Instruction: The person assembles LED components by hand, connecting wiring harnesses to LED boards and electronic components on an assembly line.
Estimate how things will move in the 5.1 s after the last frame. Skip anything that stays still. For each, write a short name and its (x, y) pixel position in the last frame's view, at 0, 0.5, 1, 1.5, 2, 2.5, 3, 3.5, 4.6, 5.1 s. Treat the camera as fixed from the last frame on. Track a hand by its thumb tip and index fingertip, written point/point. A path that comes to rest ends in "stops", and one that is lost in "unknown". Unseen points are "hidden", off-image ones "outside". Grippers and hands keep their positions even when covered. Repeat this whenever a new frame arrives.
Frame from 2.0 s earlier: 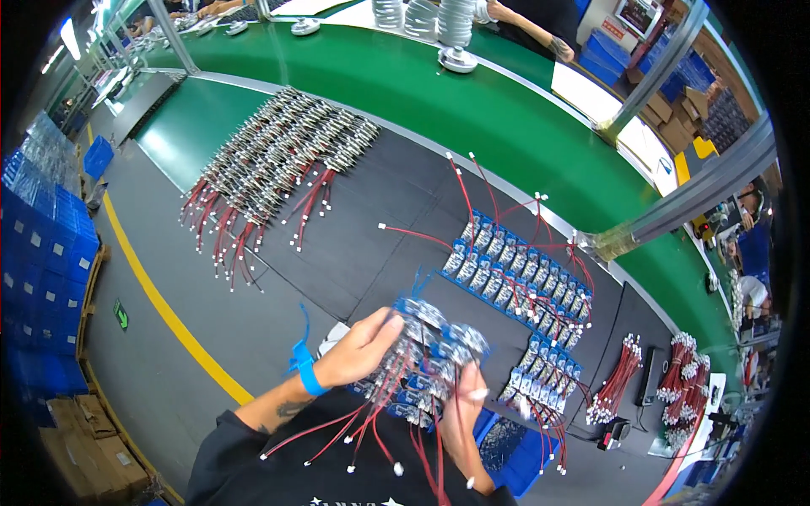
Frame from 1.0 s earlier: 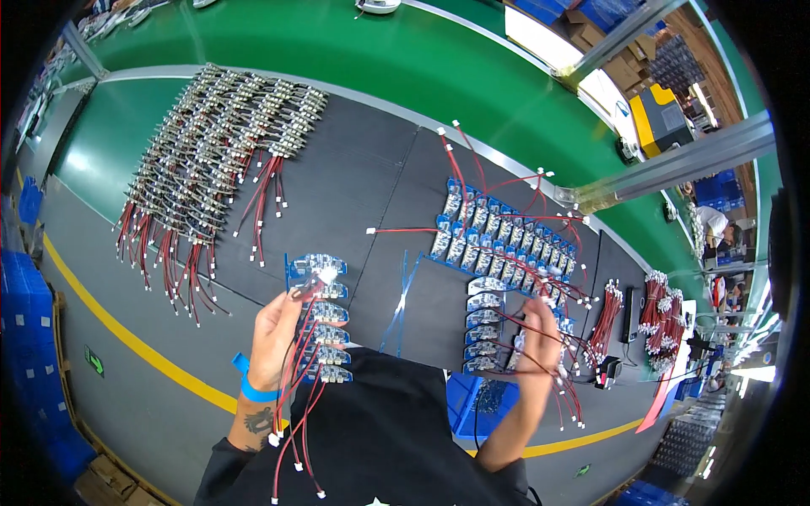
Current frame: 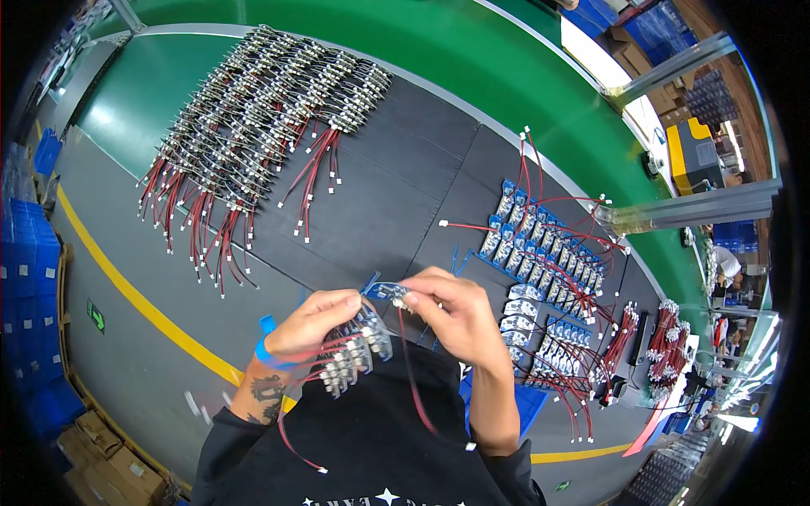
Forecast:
strip of blue wired circuit boards: (354, 348) (345, 309) (296, 311) (363, 322) (304, 320) (226, 300) (360, 331) (296, 321) hidden hidden
small circuit board with red wire: (390, 293) (415, 202) stops
small circuit board with red wire: hidden hidden hidden hidden (397, 242) (402, 217) (405, 224) stops
small circuit board with red wire: hidden hidden hidden hidden hidden hidden (376, 299) (401, 229) (402, 236) (402, 236)
small circuit board with red wire: hidden hidden hidden hidden hidden hidden hidden hidden (374, 328) (377, 351)
thin blue panel edge strip: (370, 283) (342, 261) (287, 237) (375, 263) (307, 243) (197, 225) (390, 257) (299, 236) (343, 262) (343, 272)
left hand: (356, 295)/(372, 318) (336, 284)/(340, 299) (284, 258)/(305, 275) (367, 286)/(376, 290) (283, 272)/(312, 299) (192, 259)/(219, 277) (352, 288)/(366, 317) (273, 277)/(300, 305) (356, 329)/(371, 332) (364, 362)/(359, 388)
right hand: (409, 297)/(400, 287) (392, 272)/(389, 253) (427, 223)/(423, 210) (391, 307)/(383, 291) (412, 248)/(410, 235) (415, 228)/(415, 219) (390, 306)/(385, 295) (406, 241)/(414, 233) (384, 332)/(378, 314) (390, 345)/(379, 339)

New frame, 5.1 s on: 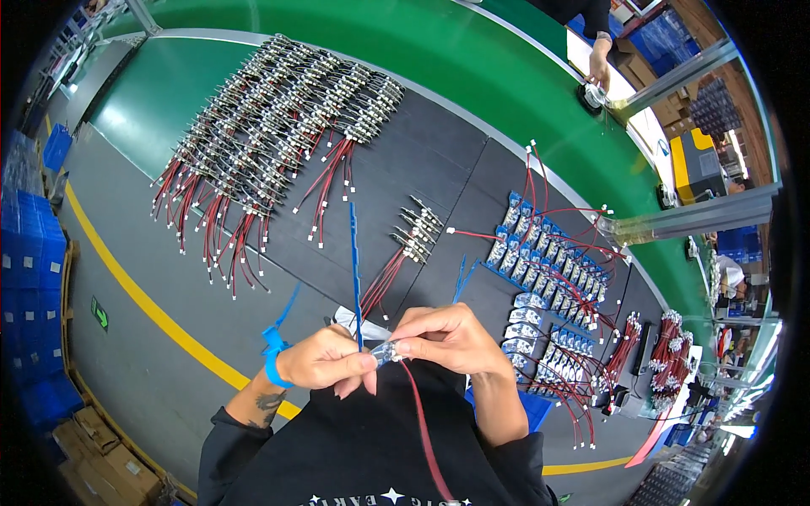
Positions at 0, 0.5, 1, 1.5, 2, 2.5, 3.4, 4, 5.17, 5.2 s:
small circuit board with red wire: (427, 213) (427, 213) (427, 213) (423, 213) (377, 263) (378, 262) (377, 262) (341, 156) hidden hidden
small circuit board with red wire: (423, 223) (423, 223) (423, 223) (423, 223) (365, 273) (366, 272) (364, 272) (333, 165) hidden hidden
small circuit board with red wire: (419, 234) (419, 234) (419, 234) (419, 234) (359, 282) (359, 280) (358, 281) (329, 174) hidden hidden
small circuit board with red wire: (415, 244) (415, 244) (415, 244) (415, 244) (361, 289) (362, 288) (362, 288) (336, 182) hidden hidden
small circuit board with red wire: (411, 253) (411, 253) (411, 253) (411, 253) (353, 296) (355, 296) (355, 296) (331, 191) hidden hidden
small circuit board with red wire: (386, 353) (405, 256) (400, 257) (398, 259) (354, 302) (357, 301) (356, 302) (338, 199) hidden hidden
thin blue panel edge strip: (356, 276) (341, 237) (468, 281) hidden hidden hidden hidden hidden hidden hidden
left hand: (374, 363)/(368, 389) (366, 306)/(352, 333) (396, 276)/(384, 267) (391, 269)/(388, 265) (349, 310)/(344, 305) (353, 310)/(348, 300) (351, 309)/(348, 305) (327, 209)/(323, 205) (317, 187)/(320, 168) (315, 187)/(317, 167)
right hand: (400, 347)/(389, 341) (408, 268)/(417, 245) (464, 316)/(472, 306) (436, 225)/(434, 208) (388, 275)/(388, 258) (383, 295)/(389, 292) (393, 278)/(393, 259) (363, 168)/(359, 152) (358, 198)/(372, 166) (361, 204)/(375, 170)

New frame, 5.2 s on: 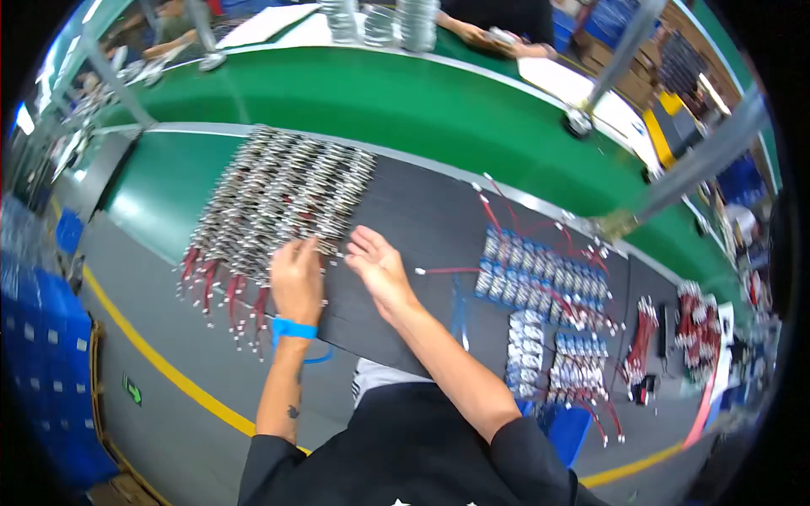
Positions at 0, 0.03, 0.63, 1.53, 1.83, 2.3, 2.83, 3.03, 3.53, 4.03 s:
strip of blue wired circuit boards: (525, 354) (525, 354) (525, 354) (480, 367) (451, 361) (435, 354) (438, 353) (439, 352) (443, 365) (440, 360)
thin blue panel edge strip: hidden hidden hidden hidden (472, 361) (455, 361) (458, 363) (456, 366) (461, 379) (460, 373)
left hand: (313, 256)/(313, 240) (312, 257)/(310, 240) (455, 395)/(476, 345) (478, 375)/(483, 356) (435, 346)/(450, 351) (420, 339)/(422, 359) (422, 336)/(437, 344) (422, 332)/(437, 344) (433, 346)/(448, 353) (427, 339)/(436, 359)
right hand: (349, 259)/(358, 229) (352, 264)/(360, 232) (525, 410)/(537, 405) (472, 431)/(509, 382) (453, 410)/(462, 414) (433, 417)/(446, 415) (429, 422)/(432, 421) (424, 421)/(429, 422) (422, 428)/(428, 431) (431, 409)/(444, 418)

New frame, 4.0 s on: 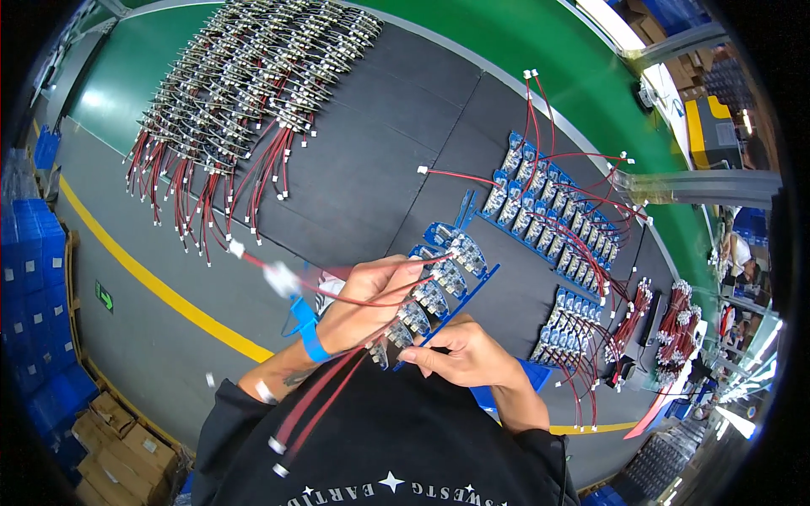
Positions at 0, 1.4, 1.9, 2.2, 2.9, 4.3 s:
strip of blue wired circuit boards: (428, 295) (427, 304) (418, 303) (421, 304) (421, 201) (412, 212)
thin blue panel edge strip: (449, 316) (439, 333) (439, 330) (437, 335) (521, 304) (520, 305)
left hand: (416, 264)/(422, 291) (418, 279)/(431, 291) (412, 273)/(428, 288) (415, 271)/(434, 295) (428, 174)/(415, 185) (422, 237)/(418, 196)
right hand: (406, 355)/(419, 367) (420, 347)/(432, 359) (428, 343)/(428, 352) (429, 335)/(428, 346) (521, 295)/(525, 311) (425, 227)/(430, 198)

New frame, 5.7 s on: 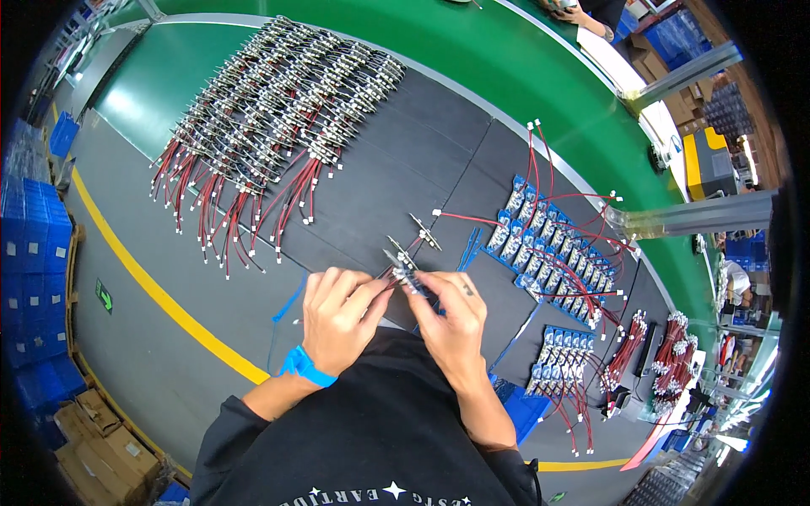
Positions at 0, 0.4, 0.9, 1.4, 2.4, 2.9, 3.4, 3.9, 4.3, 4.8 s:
strip of blue wired circuit boards: (408, 263) (399, 264) (396, 263) (393, 264) (383, 268) (381, 266) (366, 273) (325, 244) (303, 182) (303, 182)
left hand: (386, 293)/(385, 283) (375, 297)/(373, 288) (370, 299)/(369, 290) (371, 294)/(370, 282) (367, 292)/(363, 283) (367, 295)/(364, 285) (359, 297)/(356, 291) (317, 272)/(314, 261) (294, 201)/(290, 196) (281, 223)/(273, 218)
right hand: (414, 293)/(421, 276) (402, 295)/(410, 284) (397, 292)/(405, 289) (434, 244)/(433, 228) (402, 281)/(406, 273) (412, 261)/(414, 247) (395, 273)/(394, 255) (354, 246)/(353, 227) (333, 182)/(329, 164) (439, 323)/(440, 311)

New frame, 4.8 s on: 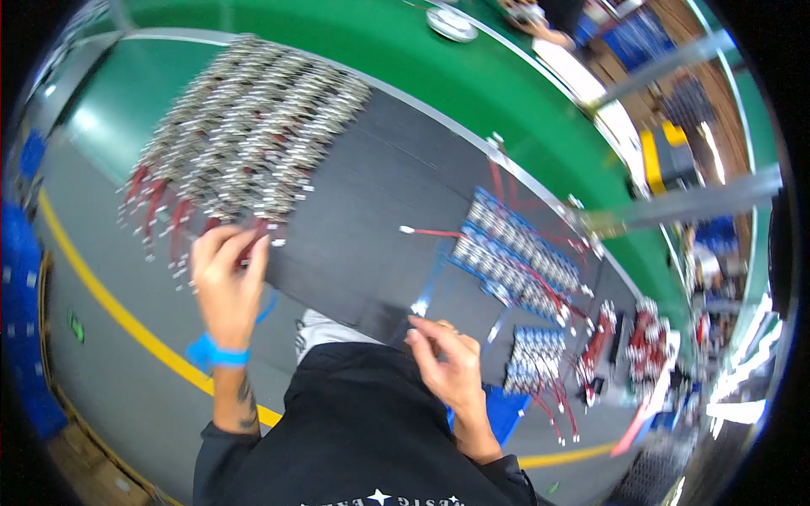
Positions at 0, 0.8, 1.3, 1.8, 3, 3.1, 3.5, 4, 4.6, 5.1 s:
thin blue panel edge strip: (497, 324) (481, 329) (447, 318) (456, 327) (435, 367) (436, 352) (432, 341) (430, 333) (431, 278) (432, 268)
small circuit board with red wire: (495, 291) (483, 293) (419, 307) (429, 308) (320, 275) (278, 239) (268, 223) (294, 222) hidden hidden
left hand: (259, 242)/(251, 238) (540, 456)/(493, 428) (453, 465)/(435, 440) (419, 312)/(412, 298) (307, 280)/(314, 272) (269, 246)/(271, 233) (250, 230)/(261, 218) (379, 319)/(387, 296) (410, 335)/(409, 290) (408, 328)/(411, 288)
right hand: (418, 333)/(418, 321) (453, 362)/(470, 343) (448, 329)/(458, 315) (460, 338)/(460, 337) (464, 325)/(454, 346) (466, 312)/(454, 331) (462, 307)/(448, 323) (465, 307)/(447, 317) (506, 320)/(500, 298) (508, 269)/(497, 273)

